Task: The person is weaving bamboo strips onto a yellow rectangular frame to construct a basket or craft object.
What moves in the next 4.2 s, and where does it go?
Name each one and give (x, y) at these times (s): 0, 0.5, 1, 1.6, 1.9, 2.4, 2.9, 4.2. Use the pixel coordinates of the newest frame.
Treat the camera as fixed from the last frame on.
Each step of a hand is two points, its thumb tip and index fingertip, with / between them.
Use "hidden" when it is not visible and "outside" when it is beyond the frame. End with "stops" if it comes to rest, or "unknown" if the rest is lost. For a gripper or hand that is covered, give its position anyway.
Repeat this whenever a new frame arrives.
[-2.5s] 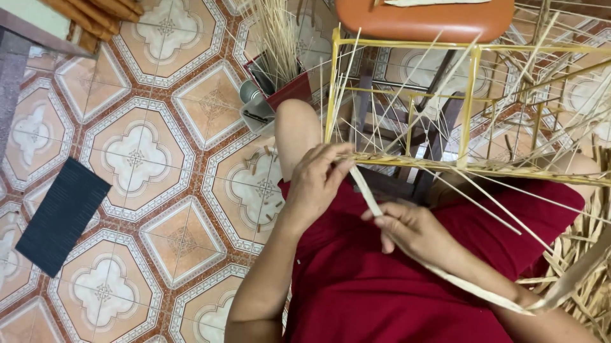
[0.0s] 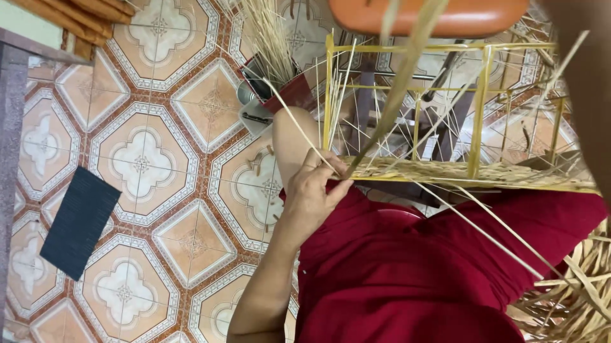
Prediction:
yellow rectangular basket frame: (475, 114) (478, 115) (482, 116) (485, 118) (490, 119) (491, 115) (487, 114) (480, 112)
long flat weaving strip: (406, 71) (359, 109) (343, 120) (353, 100) (371, 100) (367, 104) (357, 91) (372, 280)
left hand: (351, 181)/(343, 173) (344, 183)/(341, 170) (351, 181)/(346, 172) (345, 181)/(342, 169) (352, 191)/(351, 175) (352, 179)/(346, 168) (352, 175)/(353, 165) (346, 159)/(339, 162)

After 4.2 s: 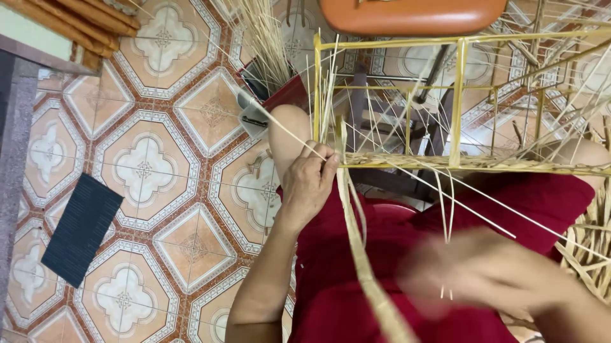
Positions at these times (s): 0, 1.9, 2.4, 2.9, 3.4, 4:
long flat weaving strip: (363, 267) (377, 56) (377, 55) (392, 88) (379, 60) (359, 66)
left hand: (337, 155)/(331, 159) (346, 163)/(347, 164) (354, 175)/(348, 163) (343, 171)/(341, 162) (349, 171)/(341, 163) (350, 169)/(342, 161)

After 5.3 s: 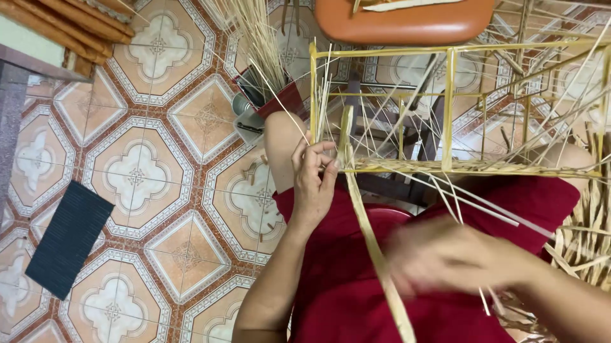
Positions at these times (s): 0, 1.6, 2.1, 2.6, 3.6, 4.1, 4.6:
long flat weaving strip: (374, 252) (382, 54) (393, 63) (397, 71) (364, 125) (360, 79) (355, 96)
left hand: (338, 159)/(332, 147) (343, 166)/(342, 158) (354, 180)/(347, 173) (351, 175)/(346, 169) (347, 173)/(340, 166) (349, 174)/(346, 169) (348, 165)/(344, 171)

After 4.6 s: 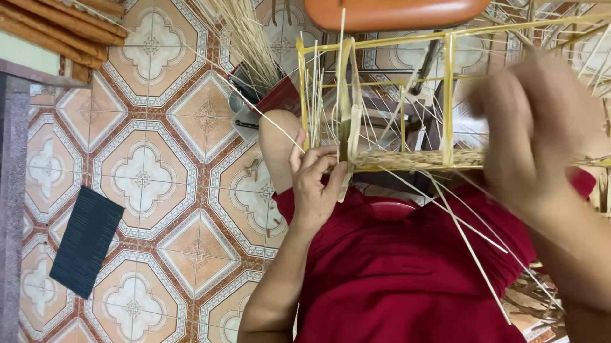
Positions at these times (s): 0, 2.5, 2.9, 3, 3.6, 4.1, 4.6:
long flat weaving strip: (347, 91) (345, 58) (383, 58) (395, 60) (380, 111) (365, 115) (362, 76)
left hand: (344, 165)/(341, 170) (354, 174)/(343, 165) (349, 164)/(349, 166) (348, 164)/(350, 164) (359, 177)/(347, 169) (356, 173)/(343, 159) (344, 166)/(338, 166)

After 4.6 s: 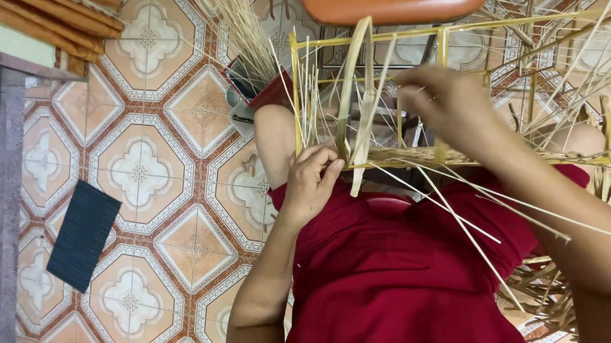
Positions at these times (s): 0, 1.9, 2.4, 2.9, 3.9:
long flat weaving strip: (361, 71) (404, 89) (388, 81) (387, 84) (366, 234)

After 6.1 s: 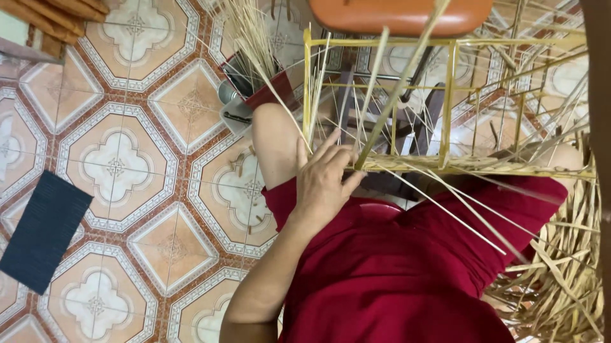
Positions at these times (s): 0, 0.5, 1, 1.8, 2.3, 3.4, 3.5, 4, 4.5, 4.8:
long flat weaving strip: (406, 76) (403, 94) (394, 114) (387, 83) (386, 85) (465, 201) (487, 175) (365, 64) (419, 62) (409, 80)
left hand: (363, 174)/(356, 161) (365, 170)/(356, 165) (359, 171)/(352, 160) (361, 162)/(353, 162) (357, 158)/(352, 161) (361, 159)/(353, 154) (349, 165)/(342, 152) (374, 171)/(368, 164) (382, 171)/(370, 166) (374, 160)/(364, 170)

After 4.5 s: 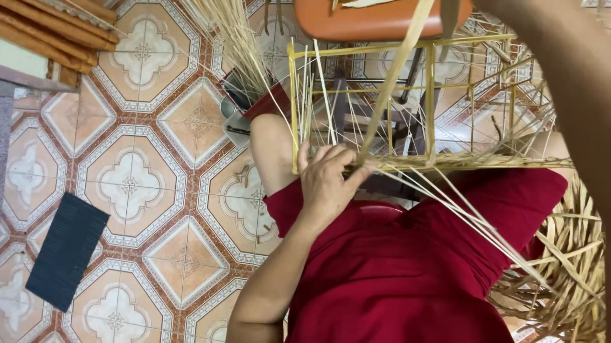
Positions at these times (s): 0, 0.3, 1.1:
long flat weaving strip: (399, 62) (390, 80) (370, 67)
left hand: (372, 171)/(361, 167) (363, 162)/(355, 172) (367, 170)/(351, 159)
right hand: outside/(421, 12) (407, 41)/(398, 53) (392, 63)/(384, 73)

